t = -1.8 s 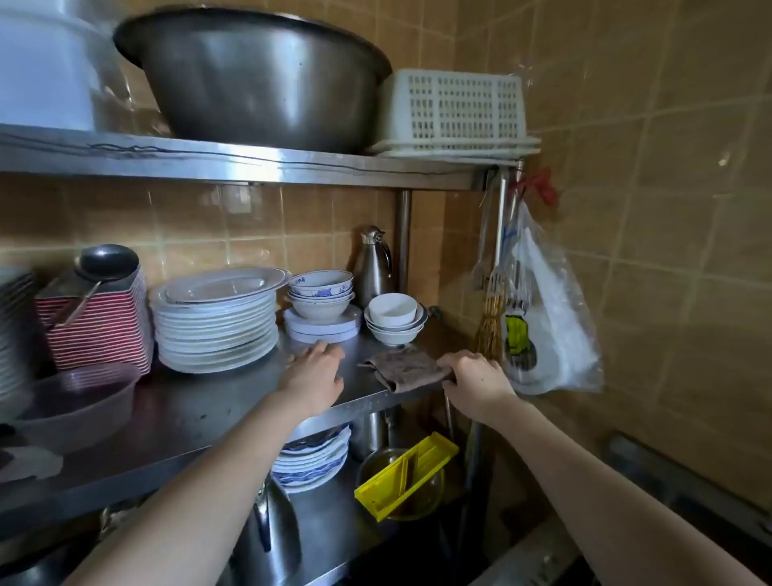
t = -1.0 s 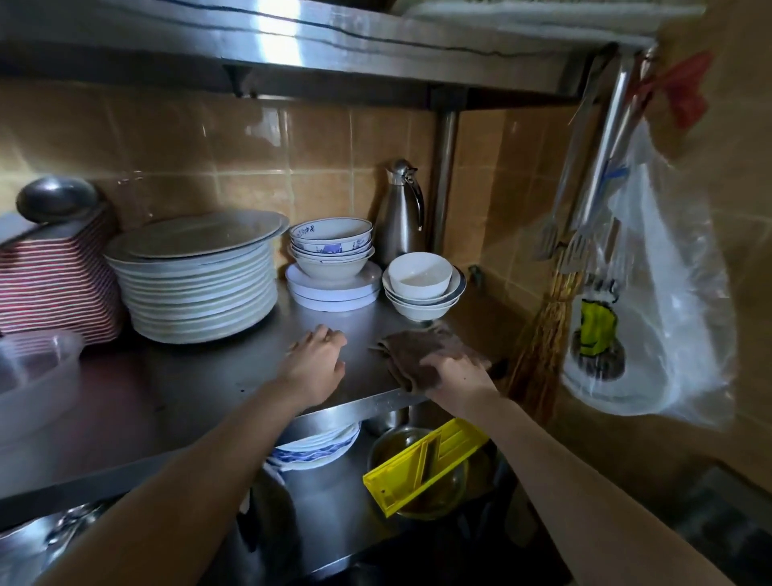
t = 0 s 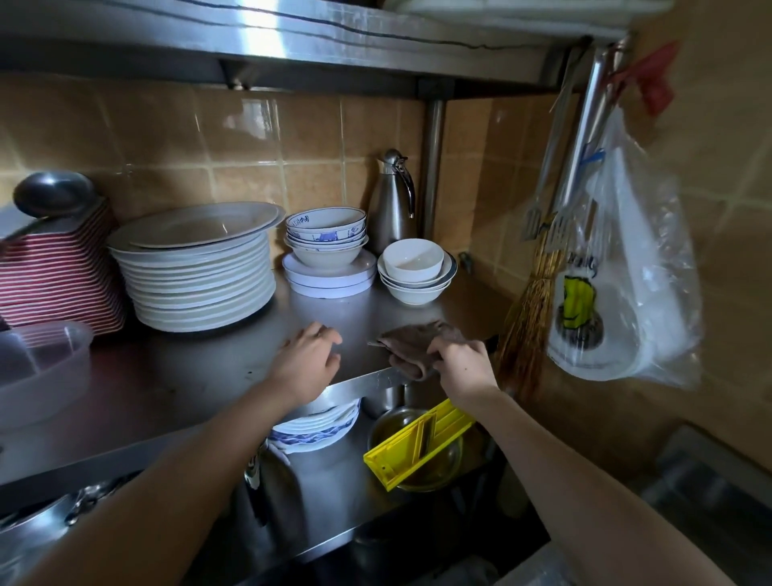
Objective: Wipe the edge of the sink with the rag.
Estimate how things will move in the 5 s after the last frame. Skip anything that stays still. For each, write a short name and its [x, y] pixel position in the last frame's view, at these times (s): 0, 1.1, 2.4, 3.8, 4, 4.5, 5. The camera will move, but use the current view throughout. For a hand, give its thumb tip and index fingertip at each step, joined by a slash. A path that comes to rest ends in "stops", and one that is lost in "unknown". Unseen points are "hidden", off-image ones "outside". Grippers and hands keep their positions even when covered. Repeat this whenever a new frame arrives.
brown rag: [419, 347] outside outside outside outside outside outside
left hand: [336, 350]/[339, 336] [396, 556]/[398, 527] outside/[376, 584] outside outside outside outside
right hand: [444, 364]/[427, 352] outside outside outside outside outside outside

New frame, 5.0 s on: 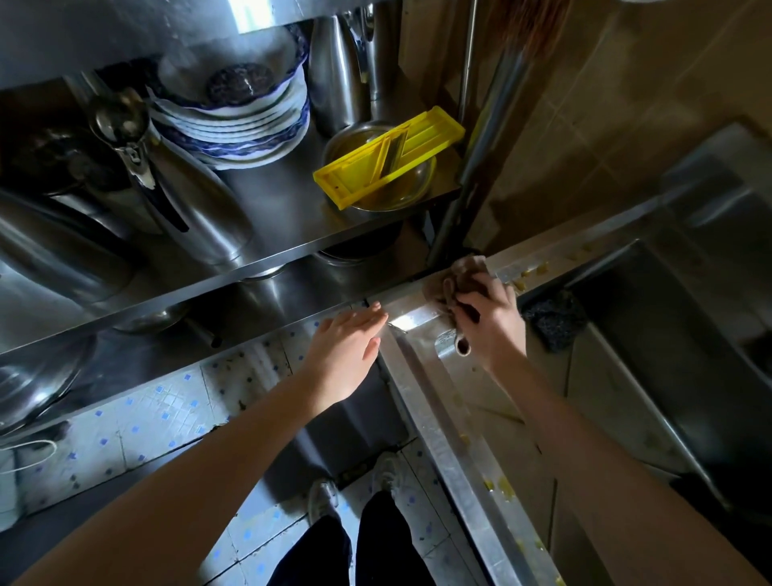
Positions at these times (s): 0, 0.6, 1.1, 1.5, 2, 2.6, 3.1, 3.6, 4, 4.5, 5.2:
brown rag: [467, 288] [417, 305] [525, 259] [482, 277] [557, 239] [536, 246] [609, 217] [606, 216] [649, 205] [713, 280] [687, 251]
left hand: [370, 337]/[380, 311] [362, 345]/[370, 320] [406, 323]/[409, 289] [431, 306]/[430, 281] [477, 291]/[472, 262] [501, 265]/[498, 249] [519, 258]/[525, 236] [554, 236]/[563, 223] [575, 230]/[589, 220] [597, 240]/[613, 229] [592, 238]/[609, 231]
right hand: [458, 313]/[459, 302] [421, 328]/[427, 325] [529, 275]/[540, 249] [487, 302]/[492, 276] [564, 253]/[563, 231] [549, 273]/[546, 247] [620, 232]/[617, 211] [605, 247]/[610, 218] [653, 226]/[657, 208] [712, 315]/[728, 285] [673, 279]/[692, 258]

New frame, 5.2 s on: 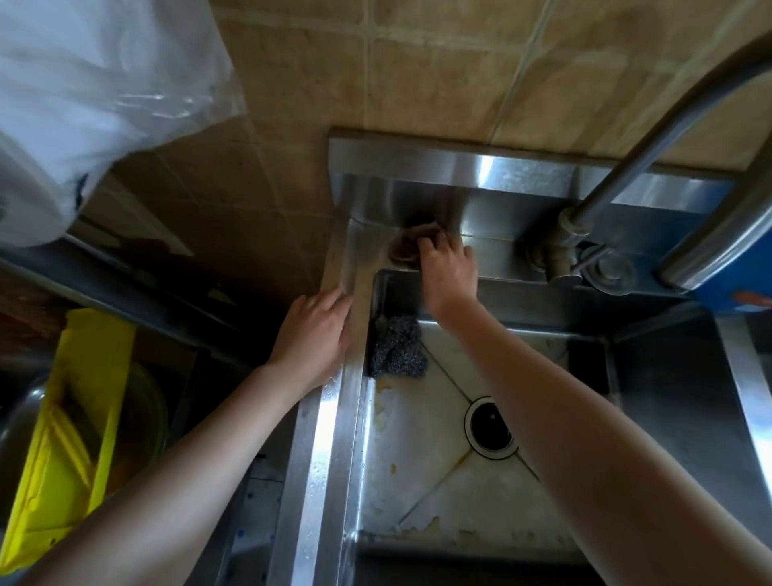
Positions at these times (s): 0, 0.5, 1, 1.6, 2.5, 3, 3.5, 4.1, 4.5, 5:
brown rag: [415, 243] [487, 250] [445, 247] [453, 247] [339, 318] [319, 459] [332, 396] outside outside outside
left hand: [347, 322]/[351, 295] [350, 325]/[351, 299] [348, 327]/[349, 303] [326, 332]/[326, 303] [290, 411]/[289, 381] [277, 520]/[266, 482] [288, 580]/[273, 535] outside outside outside
right hand: [430, 273]/[424, 244] [497, 263]/[500, 252] [452, 277]/[457, 244] [470, 260]/[469, 247] [363, 331]/[343, 312] [354, 471]/[322, 453] [357, 396]/[332, 377] [352, 568]/[326, 560] outside outside

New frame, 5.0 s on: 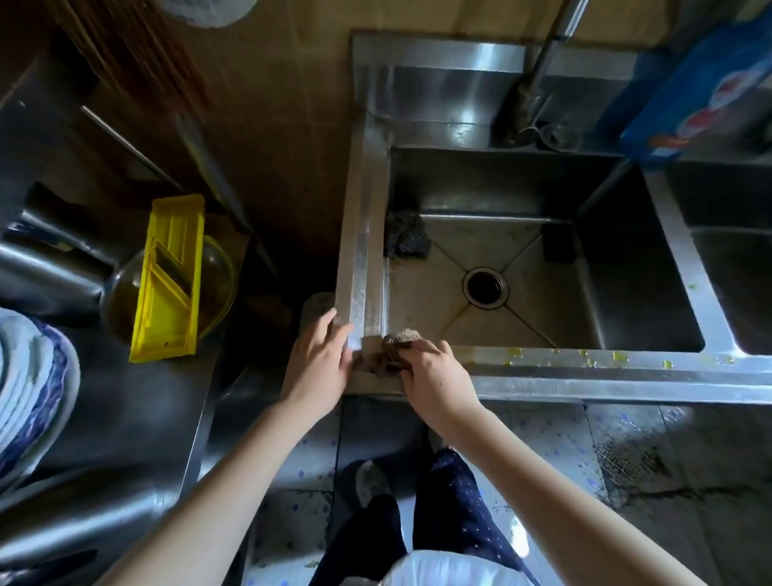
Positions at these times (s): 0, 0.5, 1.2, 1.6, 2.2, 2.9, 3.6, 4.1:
brown rag: [391, 353] [480, 353] [557, 349] [540, 350] [527, 350] [647, 354] [705, 357] [666, 360]
left hand: [344, 351]/[348, 326] [398, 361]/[404, 340] [444, 369]/[438, 346] [430, 367]/[423, 339] [436, 378]/[432, 352] [556, 373]/[536, 344] [613, 376]/[592, 345] [621, 368]/[599, 340]
right hand: [410, 364]/[402, 353] [483, 394]/[476, 365] [565, 378]/[555, 362] [540, 376]/[526, 358] [530, 387]/[515, 361] [655, 390]/[632, 368] [729, 388]/[702, 368] [693, 396]/[668, 375]

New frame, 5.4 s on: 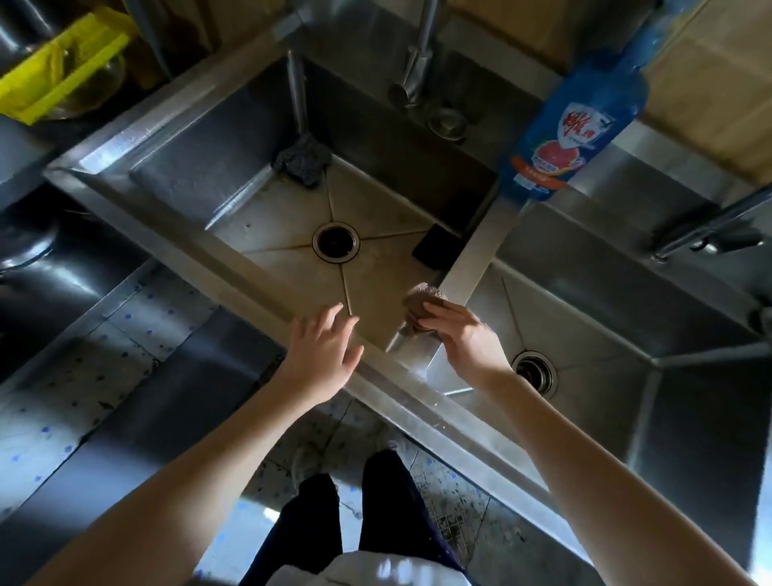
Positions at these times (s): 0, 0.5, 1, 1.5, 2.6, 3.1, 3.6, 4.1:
brown rag: [421, 309] [470, 229] [480, 206] [462, 229] [441, 276] [417, 309] [410, 328] [400, 338]
left hand: [358, 343]/[352, 316] [384, 316]/[372, 294] [383, 304]/[364, 296] [382, 298]/[364, 294] [370, 333]/[363, 313] [332, 323]/[331, 312] [311, 310]/[320, 291] [282, 278]/[288, 264]
right hand: [440, 334]/[420, 323] [511, 255]/[482, 237] [505, 224]/[481, 216] [491, 247]/[471, 239] [467, 297]/[442, 286] [424, 334]/[413, 322] [419, 355]/[406, 336] [413, 347]/[387, 329]

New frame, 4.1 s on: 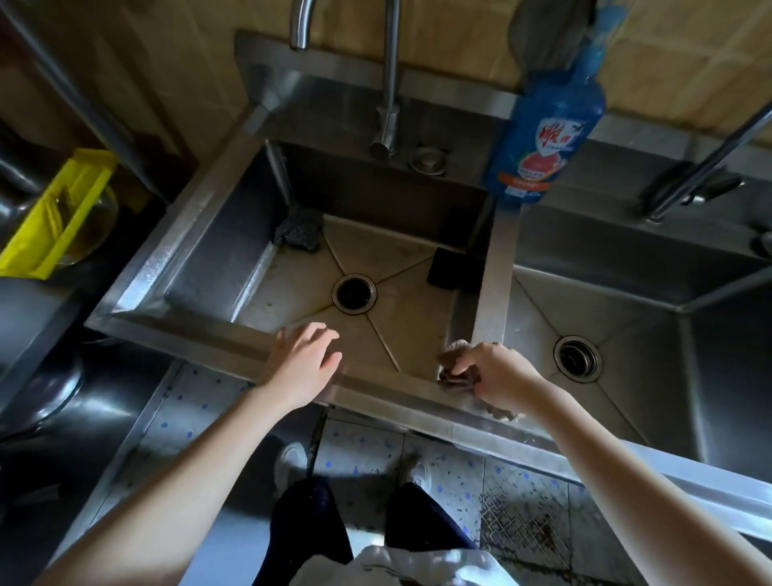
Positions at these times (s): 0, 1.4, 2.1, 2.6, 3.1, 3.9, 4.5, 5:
brown rag: [462, 371] [251, 341] [243, 258] [227, 245] [231, 268] [259, 233] [264, 222] [220, 300]
left hand: [337, 350]/[336, 335] [182, 275]/[190, 256] [193, 219]/[200, 199] [207, 210]/[214, 194] [209, 212]/[214, 197] [208, 209]/[216, 195] [206, 209]/[216, 194] [203, 213]/[214, 195]
right hand: [477, 376]/[447, 366] [244, 323]/[243, 312] [251, 251]/[260, 235] [232, 243]/[226, 234] [231, 268]/[233, 255] [260, 230]/[263, 221] [265, 217]/[268, 205] [224, 295]/[221, 292]

